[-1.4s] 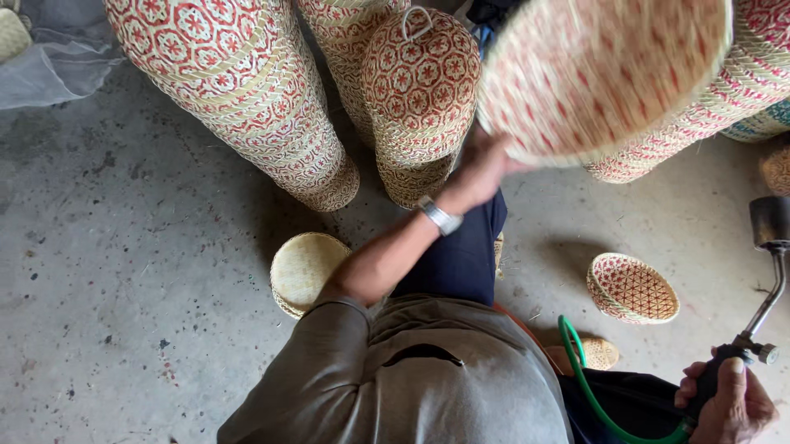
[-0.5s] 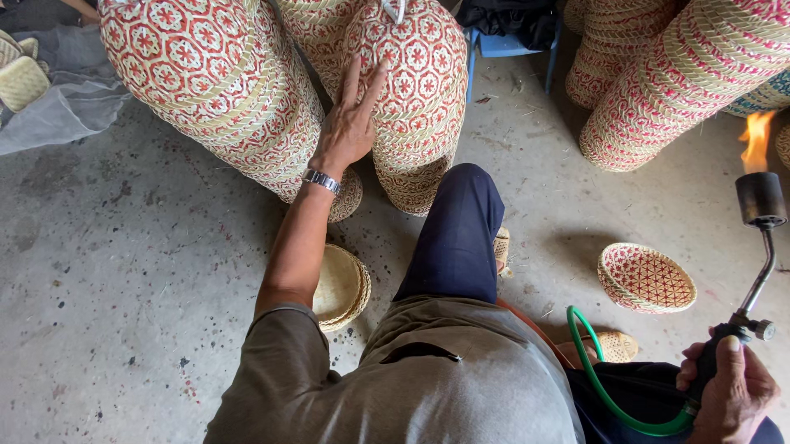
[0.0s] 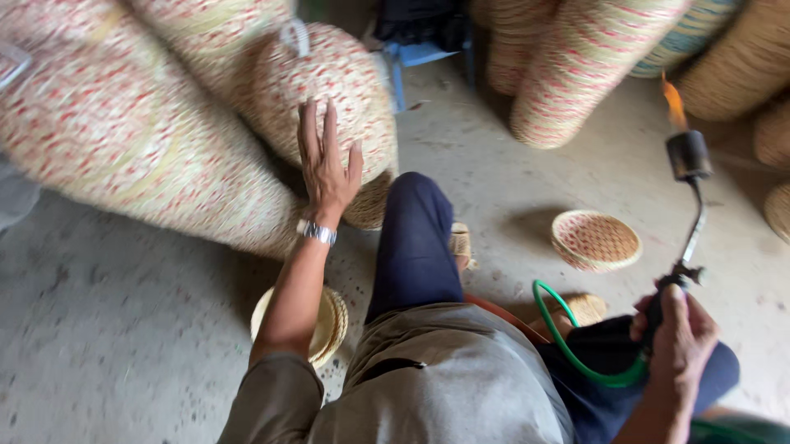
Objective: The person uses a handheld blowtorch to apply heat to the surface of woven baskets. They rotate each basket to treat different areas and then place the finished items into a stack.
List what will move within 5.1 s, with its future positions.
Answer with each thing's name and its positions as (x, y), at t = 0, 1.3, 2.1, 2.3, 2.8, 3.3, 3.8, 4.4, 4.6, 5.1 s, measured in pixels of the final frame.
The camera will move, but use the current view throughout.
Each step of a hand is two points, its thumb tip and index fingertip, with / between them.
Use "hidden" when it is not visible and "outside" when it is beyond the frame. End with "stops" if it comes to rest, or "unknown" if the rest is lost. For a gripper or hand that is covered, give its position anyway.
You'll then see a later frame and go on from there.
gas blowtorch with green hose: (686, 255) (716, 264) (691, 261) (697, 279) (674, 277) (645, 273) (609, 269) (641, 274) (649, 271) (656, 274)
red-patterned woven basket with white loop: (596, 241) (596, 241) (520, 225) (522, 227) (529, 221) (507, 150) (499, 111) (523, 129) (527, 135) (523, 147)
left hand: (358, 145)/(333, 107) (559, 241)/(534, 231) (493, 249)/(493, 243) (495, 258)/(496, 250) (495, 262)/(498, 252) (483, 204)/(482, 187) (468, 166)/(466, 147) (463, 154)/(460, 137) (461, 156)/(462, 139) (453, 155)/(458, 135)
right hand: (674, 290)/(654, 291) (685, 288)/(678, 282) (658, 295)/(656, 286) (644, 295)/(643, 289) unknown

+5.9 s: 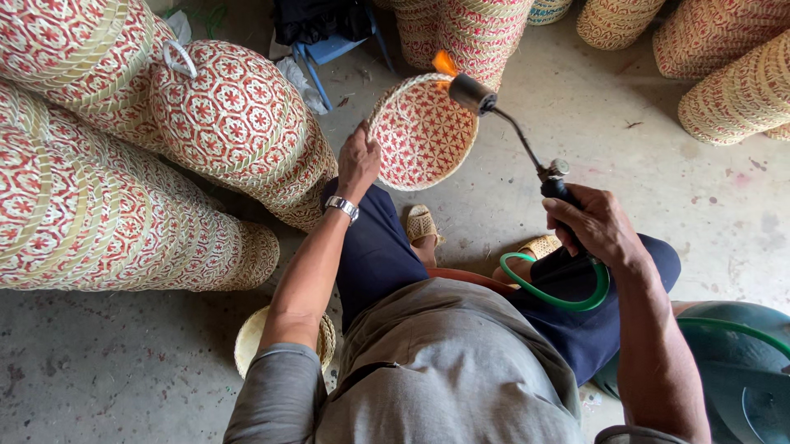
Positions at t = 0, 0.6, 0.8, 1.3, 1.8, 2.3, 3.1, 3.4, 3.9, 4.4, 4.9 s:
gas blowtorch with green hose: (535, 160) (554, 163) (567, 157) (588, 149) (539, 161) (525, 182) (492, 183) (484, 185) (478, 199) (510, 190) (533, 179)
red-patterned woven basket with white loop: (423, 132) (446, 133) (455, 127) (505, 163) (481, 223) (455, 163) (451, 147) (451, 132) (418, 104) (391, 97) (405, 104)
left hand: (374, 140)/(365, 124) (403, 162)/(395, 142) (426, 176)/(416, 163) (442, 196)/(424, 177) (477, 170)/(484, 144) (409, 164)/(408, 159) (406, 172)/(403, 158) (407, 166)/(402, 151) (383, 152)/(371, 134) (365, 146)/(348, 131) (361, 142)/(353, 129)
right hand: (549, 201)/(555, 222) (547, 204)/(550, 222) (542, 194)/(548, 206) (552, 187)/(563, 196) (532, 207)/(549, 207) (544, 218)/(544, 230) (507, 219)/(513, 229) (497, 218)/(503, 226) (502, 230)/(506, 237) (517, 231)/(521, 242) (543, 221)/(546, 241)

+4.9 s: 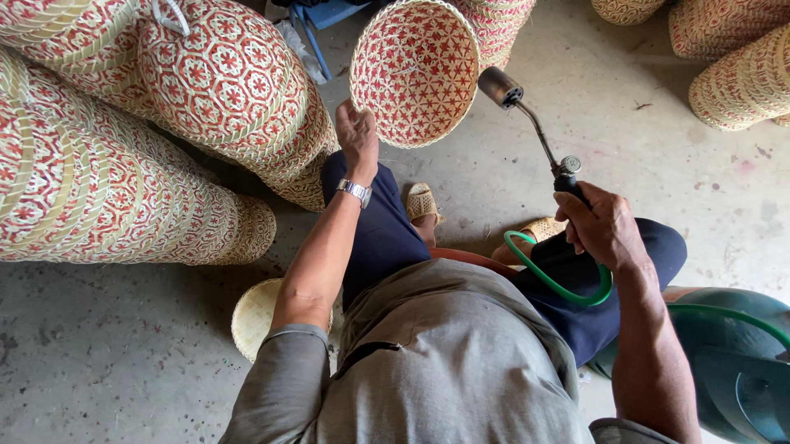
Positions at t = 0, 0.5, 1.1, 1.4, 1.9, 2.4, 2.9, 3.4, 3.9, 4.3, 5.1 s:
gas blowtorch with green hose: (549, 155) (549, 155) (566, 184) (581, 184) (591, 184) (565, 190) (582, 169) (574, 174) stops
red-patterned woven basket with white loop: (415, 73) (428, 96) (416, 101) (420, 87) (440, 77) (445, 79) (428, 100) (411, 73) (411, 64) (408, 55) (406, 59)
left hand: (368, 112)/(360, 99) (373, 107)/(373, 104) (362, 80)/(363, 65) (370, 45)/(383, 21) (410, 30)/(438, 1) (431, 81)/(431, 44) (383, 81)/(391, 65) (338, 78)/(355, 66) (344, 88)/(359, 75) (343, 74)/(348, 68) (333, 82)/(348, 65)
right hand: (557, 199)/(558, 220) (562, 191)/(561, 211) (583, 220)/(577, 243) (604, 226)/(591, 245) (608, 229)/(596, 247) (589, 226)/(583, 251) (600, 205)/(592, 229) (601, 214)/(592, 237) (588, 219)/(583, 243) (590, 223)/(585, 246) (596, 211)/(590, 234)

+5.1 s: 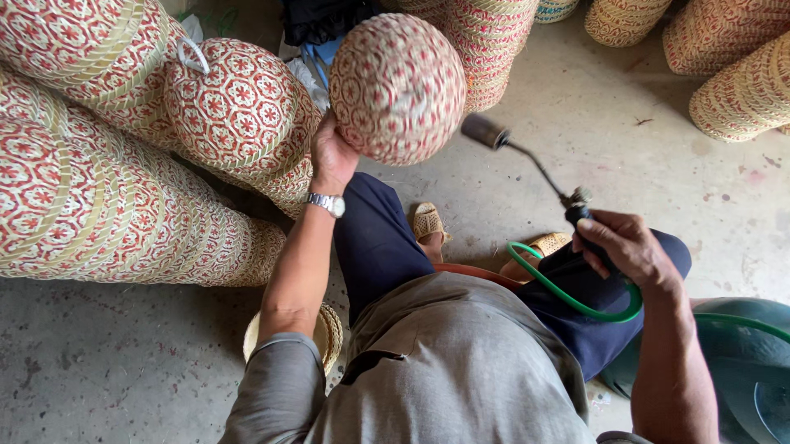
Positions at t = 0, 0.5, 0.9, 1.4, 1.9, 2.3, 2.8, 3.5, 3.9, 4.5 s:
gas blowtorch with green hose: (555, 187) (537, 174) (569, 175) (536, 134) (569, 150) (562, 152) (596, 158) (595, 156) (639, 159) (581, 171)
red-patterned woven basket with white loop: (397, 89) (416, 104) (407, 100) (393, 93) (209, 76) (199, 87) (216, 79) (232, 86) (246, 91) (246, 91)
left hand: (330, 112)/(344, 96) (379, 123)/(387, 125) (345, 118)/(357, 107) (364, 119)/(368, 118) (153, 115)/(134, 94) (170, 115)/(136, 127) (167, 55)/(142, 56) (197, 46)/(189, 40) (244, 69)/(190, 44) (484, 241)/(488, 225)
right hand: (581, 221)/(579, 244) (563, 210)/(563, 233) (591, 207)/(588, 231) (556, 179)/(551, 193) (577, 189)/(569, 193) (571, 192)/(563, 199) (598, 197)/(589, 202) (598, 195)/(589, 200) (624, 198)/(615, 201) (551, 210)/(554, 209)

